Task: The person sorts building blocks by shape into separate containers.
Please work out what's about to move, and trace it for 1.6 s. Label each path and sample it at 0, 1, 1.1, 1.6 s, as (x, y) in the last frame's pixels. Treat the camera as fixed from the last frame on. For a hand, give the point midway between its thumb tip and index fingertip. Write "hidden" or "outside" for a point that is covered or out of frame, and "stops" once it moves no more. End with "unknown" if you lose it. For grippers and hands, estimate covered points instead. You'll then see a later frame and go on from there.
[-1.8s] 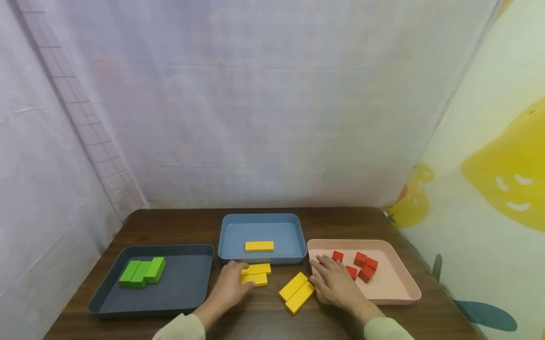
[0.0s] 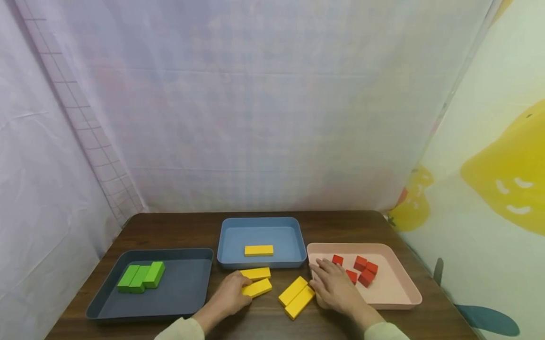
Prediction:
yellow rectangular block: (256, 288) (257, 261) (256, 258) hidden
left hand: (259, 289) (260, 264) (259, 260) unknown

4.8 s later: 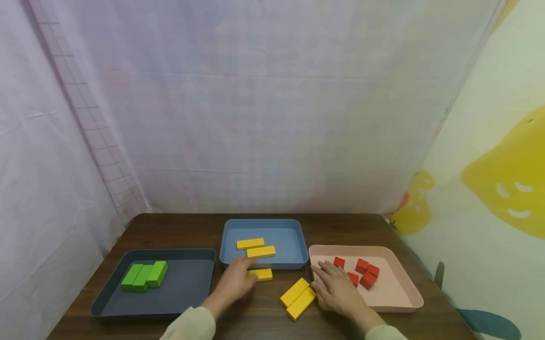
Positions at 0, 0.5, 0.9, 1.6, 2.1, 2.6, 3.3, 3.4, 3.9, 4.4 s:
left hand: (266, 268) (263, 276) (263, 278) (261, 281) (262, 282) (265, 282) (266, 274) (266, 273) (262, 273) (260, 273)

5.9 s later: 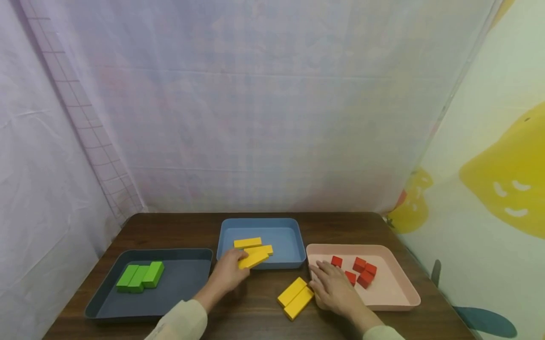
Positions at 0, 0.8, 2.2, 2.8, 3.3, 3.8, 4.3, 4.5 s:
yellow rectangular block: (253, 259) (230, 234) (230, 251) stops
yellow rectangular block: (298, 302) (298, 302) (298, 302) (298, 302) (295, 309) (285, 322) (281, 324) (278, 323)
left hand: (256, 260) (239, 239) (232, 262) (225, 279) stops
right hand: (317, 271) (317, 271) (316, 271) (306, 284) (304, 306) (295, 318) (291, 321) (289, 319)

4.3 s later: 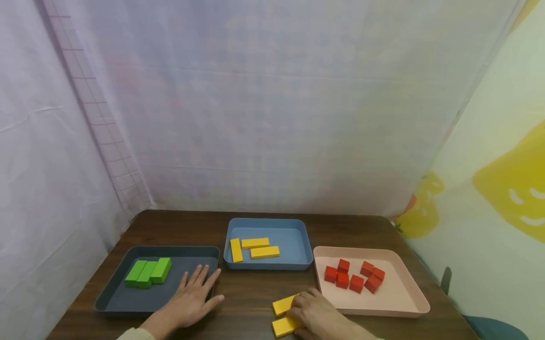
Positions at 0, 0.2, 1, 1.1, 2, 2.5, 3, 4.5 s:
yellow rectangular block: (287, 325) (284, 324) (298, 249) (297, 247) (289, 253) stops
right hand: (297, 323) (295, 320) (309, 249) (309, 247) (301, 245) (299, 254) (294, 289) (297, 302)

